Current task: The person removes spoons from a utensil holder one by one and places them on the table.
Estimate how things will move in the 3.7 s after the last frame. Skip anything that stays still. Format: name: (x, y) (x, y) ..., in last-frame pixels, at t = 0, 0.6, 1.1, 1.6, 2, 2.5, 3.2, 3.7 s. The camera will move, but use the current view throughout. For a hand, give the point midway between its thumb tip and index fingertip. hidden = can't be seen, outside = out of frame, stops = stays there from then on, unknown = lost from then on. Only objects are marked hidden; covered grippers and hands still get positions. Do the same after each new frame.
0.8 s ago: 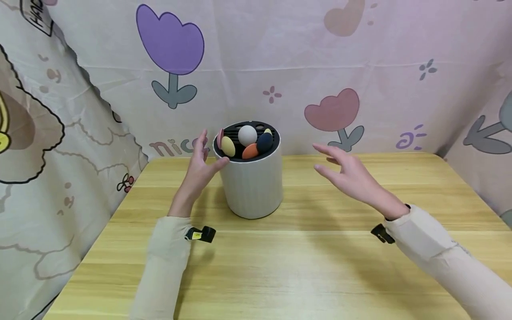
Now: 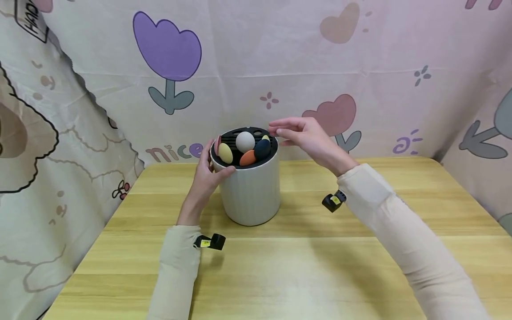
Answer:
yellow spoon: (266, 138) (265, 137) (263, 138) (263, 137) (262, 136) (265, 130) (267, 104) (269, 90)
right hand: (268, 127) (260, 131) (259, 137) (261, 136) (261, 133) (261, 124) (265, 93) (268, 77)

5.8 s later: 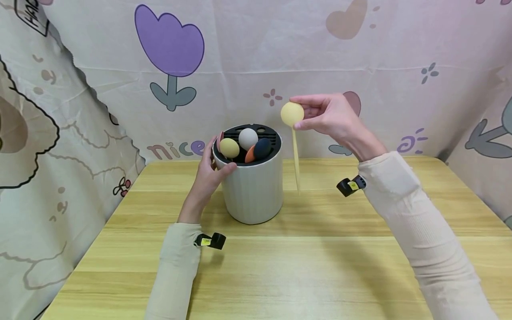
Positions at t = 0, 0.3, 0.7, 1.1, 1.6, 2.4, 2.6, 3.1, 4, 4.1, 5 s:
yellow spoon: (292, 116) (294, 124) (296, 137) (296, 148) (298, 161) (299, 178) (297, 186) (296, 194) (293, 197) stops
right hand: (289, 113) (291, 121) (293, 133) (293, 146) (295, 160) (296, 177) (294, 184) (292, 192) (289, 196) stops

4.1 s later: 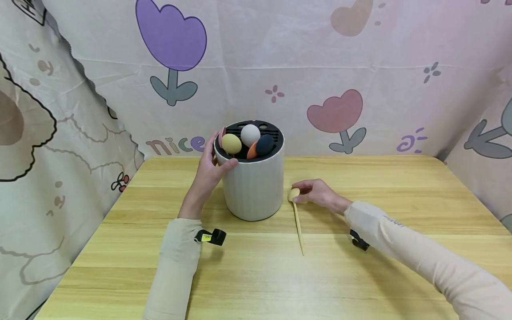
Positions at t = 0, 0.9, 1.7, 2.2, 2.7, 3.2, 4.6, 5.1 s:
right hand: (289, 193) (290, 195) (291, 189) (293, 172) (297, 140) (274, 131) (261, 142) (261, 141)

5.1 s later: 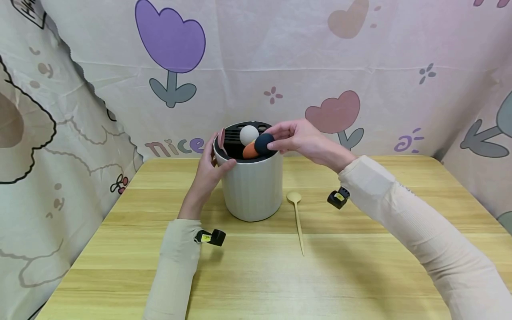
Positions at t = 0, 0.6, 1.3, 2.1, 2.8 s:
dark navy spoon: (264, 144) (265, 133) (269, 114) (279, 91) (281, 83)
right hand: (260, 142) (262, 127) (267, 108) (278, 86) (280, 73)

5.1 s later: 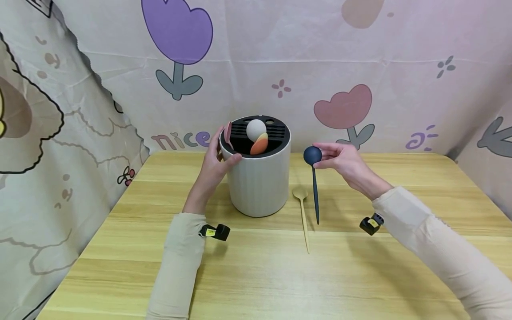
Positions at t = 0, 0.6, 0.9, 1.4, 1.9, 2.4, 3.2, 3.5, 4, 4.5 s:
dark navy spoon: (312, 156) (314, 175) (317, 181) (317, 190) (317, 192) stops
right hand: (310, 155) (312, 174) (313, 180) (314, 190) (313, 192) (313, 193) (314, 150) (301, 134) (269, 127) (262, 128)

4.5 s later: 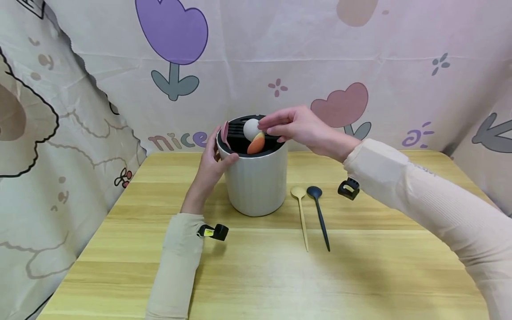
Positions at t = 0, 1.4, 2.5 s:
yellow spoon: (260, 134) (256, 130) (263, 92)
right hand: (259, 127) (256, 125) (260, 88)

